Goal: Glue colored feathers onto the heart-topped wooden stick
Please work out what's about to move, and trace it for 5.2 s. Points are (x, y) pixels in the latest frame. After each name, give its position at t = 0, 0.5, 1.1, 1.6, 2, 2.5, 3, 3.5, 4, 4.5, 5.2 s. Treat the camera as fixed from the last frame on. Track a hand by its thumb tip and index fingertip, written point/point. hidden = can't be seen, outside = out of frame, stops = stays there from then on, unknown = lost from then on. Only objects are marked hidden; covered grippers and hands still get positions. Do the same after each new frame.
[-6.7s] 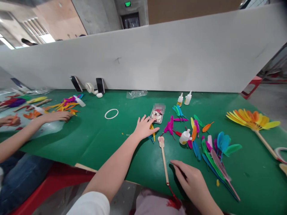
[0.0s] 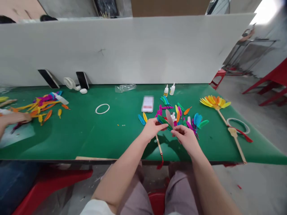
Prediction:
large white glue bottle: (174, 118) (174, 118) (174, 118) (174, 118) (174, 118) (174, 118) (174, 118) (176, 116) (226, 118) (203, 118) (201, 120)
dusty pink feather: (170, 118) (151, 111) (178, 106) (160, 117) (162, 118) (162, 123) stops
long dark blue feather: (161, 121) (136, 114) (142, 115) (142, 121) (142, 124) (144, 124) (144, 124) (144, 121) stops
slender green feather: (162, 119) (145, 117) (177, 108) (158, 125) stops
bright blue feather: (199, 120) (199, 120) (199, 120) (199, 120) (199, 120) (199, 120) (199, 120) (199, 120) (199, 120) (199, 120) (194, 114)
broad green feather: (204, 124) (204, 124) (204, 124) (204, 124) (204, 124) (204, 124) (204, 124) (204, 124) (204, 124) (201, 118) (198, 111)
left hand: (170, 125)/(169, 123) (147, 120)/(147, 117) (148, 121)/(147, 120) (145, 126)/(145, 118) (145, 128)/(141, 117) (145, 125)/(142, 115) (145, 125)/(143, 117) (150, 128)/(149, 125) (147, 127)/(148, 122) (146, 128)/(144, 120) (145, 125)/(145, 119)
right hand: (171, 131)/(172, 132) (153, 119)/(154, 123) (169, 114)/(168, 117) (163, 126)/(164, 128) (165, 127)/(166, 130) (166, 129)/(167, 129) (173, 122)/(178, 125) (172, 119)/(176, 119) (221, 115)/(219, 114) (196, 122)/(203, 124) (193, 125)/(197, 124)

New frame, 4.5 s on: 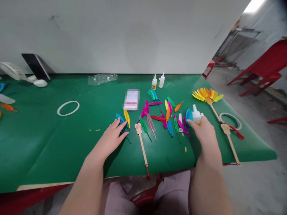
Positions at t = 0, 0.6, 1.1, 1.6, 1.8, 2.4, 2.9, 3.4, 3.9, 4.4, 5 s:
large white glue bottle: (196, 116) (194, 118) (197, 117) (200, 116) (204, 116) (155, 128) (154, 126) (171, 120) (150, 129) (154, 126) (153, 127)
bright blue feather: (189, 116) (185, 110) (189, 108) (195, 107) (198, 105) (148, 113) (150, 113) (163, 110) (135, 113) (155, 110) (154, 109)
broad green feather: (192, 114) (190, 106) (193, 106) (198, 108) (201, 104) (144, 116) (136, 115) (127, 114) (129, 122) (130, 119) (113, 117)
green and magenta feather pair: hidden hidden hidden hidden hidden hidden hidden hidden hidden (132, 116) (109, 111)
right hand: (188, 120)/(195, 122) (184, 124)/(189, 123) (186, 122)/(192, 121) (189, 122)/(193, 119) (190, 119)/(196, 118) (146, 136)/(153, 131) (145, 132)/(153, 127) (161, 126)/(167, 123) (144, 132)/(147, 130) (144, 131)/(151, 129) (144, 128)/(151, 127)

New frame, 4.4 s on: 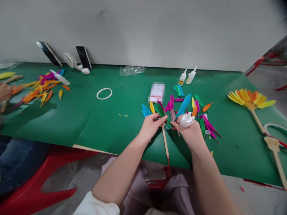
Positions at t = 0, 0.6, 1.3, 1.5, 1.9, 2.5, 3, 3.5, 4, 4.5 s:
large white glue bottle: (187, 120) (188, 120) (182, 121) (178, 123) (182, 121) (181, 121) (181, 121) (182, 120) (190, 118) (241, 115)
bright blue feather: (184, 105) (183, 104) (165, 107) (161, 110) (151, 111) (148, 113) (139, 107) (137, 123) stops
broad green feather: (159, 110) (145, 105) (128, 111) (124, 112) (124, 112) (124, 112) (124, 112) (124, 112) (124, 107) (137, 99)
green and magenta feather pair: (161, 107) (142, 99) (136, 107) stops
left hand: (168, 116)/(165, 121) (155, 108)/(152, 115) (133, 108)/(133, 108) (150, 109)/(150, 108) (153, 111)/(151, 110) (147, 112)/(141, 100) (138, 107)/(131, 96) (116, 108)/(111, 100) (125, 114)/(122, 105) (142, 106)/(143, 107)
right hand: (171, 123)/(178, 123) (172, 121)/(179, 121) (166, 125)/(173, 123) (164, 127)/(170, 126) (169, 124)/(174, 125) (171, 124)/(175, 122) (171, 123)/(176, 123) (171, 123)/(176, 122) (177, 121)/(183, 122) (218, 113)/(223, 117)

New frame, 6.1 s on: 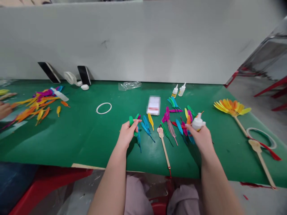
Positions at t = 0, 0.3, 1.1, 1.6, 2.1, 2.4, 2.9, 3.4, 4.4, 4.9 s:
large white glue bottle: (198, 122) (226, 121) (172, 101) (169, 123) (170, 127) (170, 127) (173, 125) (192, 107) (178, 127) (179, 130)
broad green feather: (132, 122) (147, 129) (147, 128) (149, 126) (150, 128) (150, 128) (152, 132) (153, 135) (157, 135) (160, 136)
teal green feather: (171, 102) (171, 102) (167, 103) (153, 123) (156, 123) (157, 122) (160, 121) (175, 115) stops
broad green feather: (191, 111) (191, 111) (191, 111) (191, 111) (191, 111) (191, 111) (191, 111) (184, 116) (163, 128) (164, 131)
left hand: (139, 120)/(141, 122) (149, 120)/(152, 128) (152, 126)/(152, 119) (152, 129)/(142, 111) (151, 128)/(142, 111) (152, 129)/(144, 112) (152, 128)/(144, 112) (152, 128)/(146, 113) (158, 132)/(153, 115) (161, 134)/(158, 117)
right hand: (187, 125)/(190, 126) (213, 120)/(214, 123) (170, 103)/(173, 104) (157, 133)/(163, 129) (157, 133)/(163, 131) (158, 133)/(164, 131) (161, 131)/(166, 130) (191, 103)/(192, 103) (163, 131)/(170, 130) (165, 133)/(171, 132)

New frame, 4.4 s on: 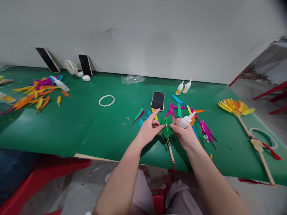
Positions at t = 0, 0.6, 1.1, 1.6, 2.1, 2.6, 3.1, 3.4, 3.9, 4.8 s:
large white glue bottle: (185, 121) (186, 125) (185, 125) (186, 124) (185, 125) (187, 124) (193, 121) (190, 120) (198, 117) (179, 121)
broad green feather: (164, 129) (166, 129) (166, 130) (166, 130) (167, 130) (165, 131) (155, 126) (154, 126) (153, 125) (150, 125)
broad green feather: (169, 122) (171, 126) (170, 126) (171, 126) (171, 126) (172, 125) (179, 123) stops
left hand: (164, 126)/(160, 109) (167, 128)/(164, 111) (167, 128)/(163, 110) (166, 128)/(162, 110) (167, 129)/(164, 112) (165, 127)/(162, 111) (155, 125)/(153, 113) (153, 123)/(151, 113) (153, 123)/(149, 113) (146, 121)/(147, 113)
right hand: (170, 125)/(176, 124) (172, 127)/(177, 126) (172, 128)/(176, 127) (172, 128)/(177, 127) (172, 128)/(177, 127) (173, 127)/(178, 126) (180, 123)/(185, 123) (178, 122)/(183, 123) (188, 118)/(190, 117) (177, 117)/(177, 117)

